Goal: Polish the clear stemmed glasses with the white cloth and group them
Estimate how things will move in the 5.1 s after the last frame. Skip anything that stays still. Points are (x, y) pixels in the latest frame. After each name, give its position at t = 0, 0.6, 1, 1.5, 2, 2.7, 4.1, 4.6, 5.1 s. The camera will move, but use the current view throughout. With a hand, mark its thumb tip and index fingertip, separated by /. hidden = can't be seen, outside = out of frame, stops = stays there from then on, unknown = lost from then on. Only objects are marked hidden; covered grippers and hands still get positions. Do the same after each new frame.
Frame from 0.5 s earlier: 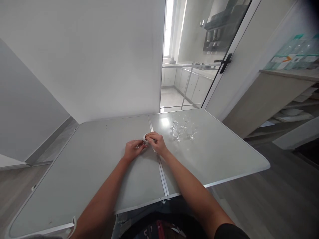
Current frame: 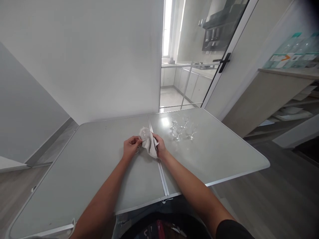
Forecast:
clear stemmed glass: (143, 137) (141, 136) (138, 138) (138, 139) (137, 138) (137, 139) (134, 136) stops
white cloth: (151, 145) (140, 149) (139, 151) (142, 150) (140, 151) (141, 152) (157, 132) (148, 133) (146, 135)
left hand: (142, 140)/(141, 140) (138, 138)/(139, 139) (136, 137)/(137, 132) (133, 137)/(134, 132) (133, 136)/(133, 131) (132, 136)/(134, 131) (128, 135)/(127, 131) (137, 138)/(130, 131) (136, 138)/(129, 131)
right hand: (150, 134)/(145, 137) (142, 141)/(141, 140) (141, 143)/(140, 142) (142, 142)/(141, 144) (140, 146)/(142, 145) (141, 143)/(142, 144) (162, 129)/(162, 130) (150, 136)/(151, 130) (150, 136)/(149, 133)

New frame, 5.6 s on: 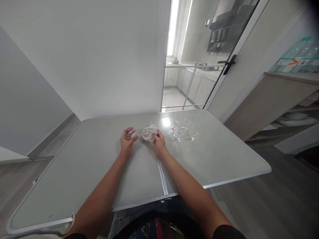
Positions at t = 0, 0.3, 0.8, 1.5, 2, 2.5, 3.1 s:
clear stemmed glass: (138, 134) (138, 134) (137, 135) (138, 136) (149, 139) (219, 137) (200, 133)
white cloth: (150, 133) (149, 133) (150, 135) (147, 152) (154, 153) (212, 154) (204, 141)
left hand: (137, 136)/(131, 129) (137, 136)/(132, 129) (136, 135)/(130, 129) (139, 137)/(134, 130) (137, 137)/(138, 130) (139, 134)/(141, 136) (139, 135)/(142, 137)
right hand: (153, 135)/(152, 131) (153, 135)/(152, 131) (154, 135)/(153, 132) (144, 141)/(143, 136) (151, 139)/(151, 142) (212, 139)/(212, 142) (200, 129)/(200, 131)

